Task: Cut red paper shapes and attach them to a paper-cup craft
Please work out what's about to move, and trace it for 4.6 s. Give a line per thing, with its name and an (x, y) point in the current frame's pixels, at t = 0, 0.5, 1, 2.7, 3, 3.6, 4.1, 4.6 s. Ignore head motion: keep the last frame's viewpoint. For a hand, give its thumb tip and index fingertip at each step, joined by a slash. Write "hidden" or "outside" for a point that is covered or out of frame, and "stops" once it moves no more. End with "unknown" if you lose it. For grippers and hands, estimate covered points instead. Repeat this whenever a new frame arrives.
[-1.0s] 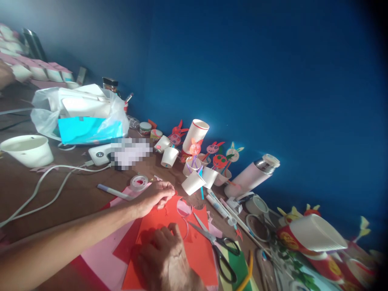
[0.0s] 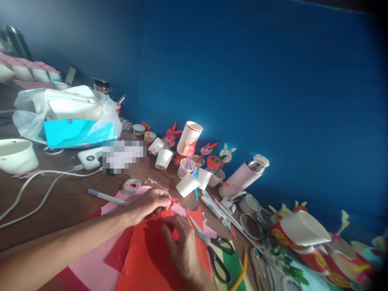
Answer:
small red paper cutout: (172, 201) (175, 210) (175, 210) (202, 200) (205, 199) (208, 197) stops
left hand: (172, 202)/(169, 205) (173, 211)/(171, 213) (173, 212)/(172, 215) (192, 189)/(186, 182) (192, 188)/(189, 179) (188, 190)/(185, 182) (189, 194)/(187, 189) (189, 196)/(187, 187)
right hand: (166, 228)/(161, 229) (175, 215)/(174, 220) (177, 213)/(176, 221) (204, 200)/(201, 207) (207, 200)/(205, 206) (213, 198)/(210, 203) (210, 199)/(208, 204) (209, 199)/(209, 204)

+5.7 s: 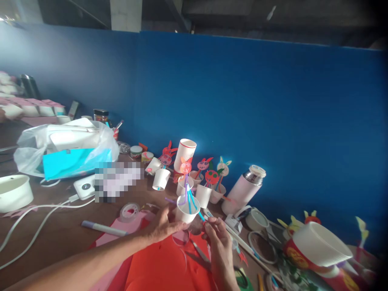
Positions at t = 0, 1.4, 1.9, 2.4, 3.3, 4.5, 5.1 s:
white paper cup with blue and purple straws: (187, 210) (189, 210) (195, 216) (202, 223) (185, 227) (183, 238) (183, 250)
small red paper cutout: (206, 221) (212, 219) (217, 218) (222, 218) (205, 222) stops
right hand: (207, 222)/(210, 222) (212, 220)/(209, 229) (218, 218)/(215, 225) (223, 217)/(221, 221) (206, 221)/(203, 225) (208, 220)/(202, 225) (200, 231)/(200, 226)

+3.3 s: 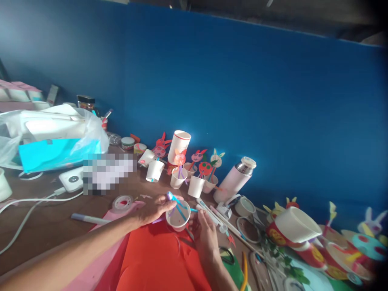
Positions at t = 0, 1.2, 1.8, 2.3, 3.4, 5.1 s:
white paper cup with blue and purple straws: (178, 216) (174, 226) (175, 236) hidden (171, 209) (166, 217)
small red paper cutout: (198, 210) (199, 212) (198, 212) (193, 211) (198, 207) (195, 195)
left hand: (177, 202)/(183, 200) (181, 212)/(189, 203) (185, 217)/(196, 210) unknown
right hand: (199, 209)/(196, 213) (201, 209)/(195, 214) (193, 218)/(193, 214) (197, 212)/(197, 216) (201, 208)/(198, 212) (199, 195)/(198, 201)

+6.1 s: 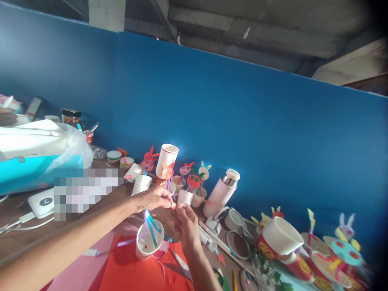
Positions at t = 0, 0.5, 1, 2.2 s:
small red paper cutout: (176, 205) (175, 200) stops
right hand: (180, 205)/(178, 210) (178, 206)/(173, 201) (180, 203)/(177, 201) (180, 198)/(176, 197)

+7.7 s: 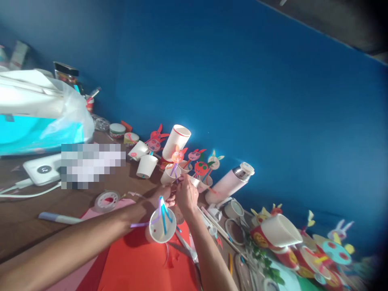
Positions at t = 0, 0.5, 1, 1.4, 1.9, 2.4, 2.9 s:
right hand: (183, 185)/(181, 175) (187, 185)/(183, 180) (190, 192)/(187, 188) (181, 190)/(180, 188) (185, 191)/(179, 188) (184, 193)/(179, 190) (186, 192)/(183, 193)

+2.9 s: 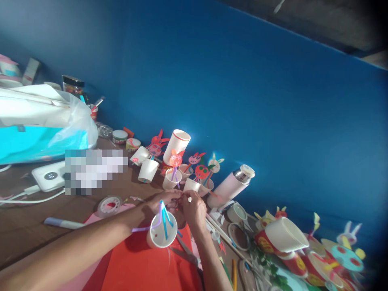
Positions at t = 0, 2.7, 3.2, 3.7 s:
right hand: (187, 196)/(184, 197) (182, 188)/(180, 190) stops

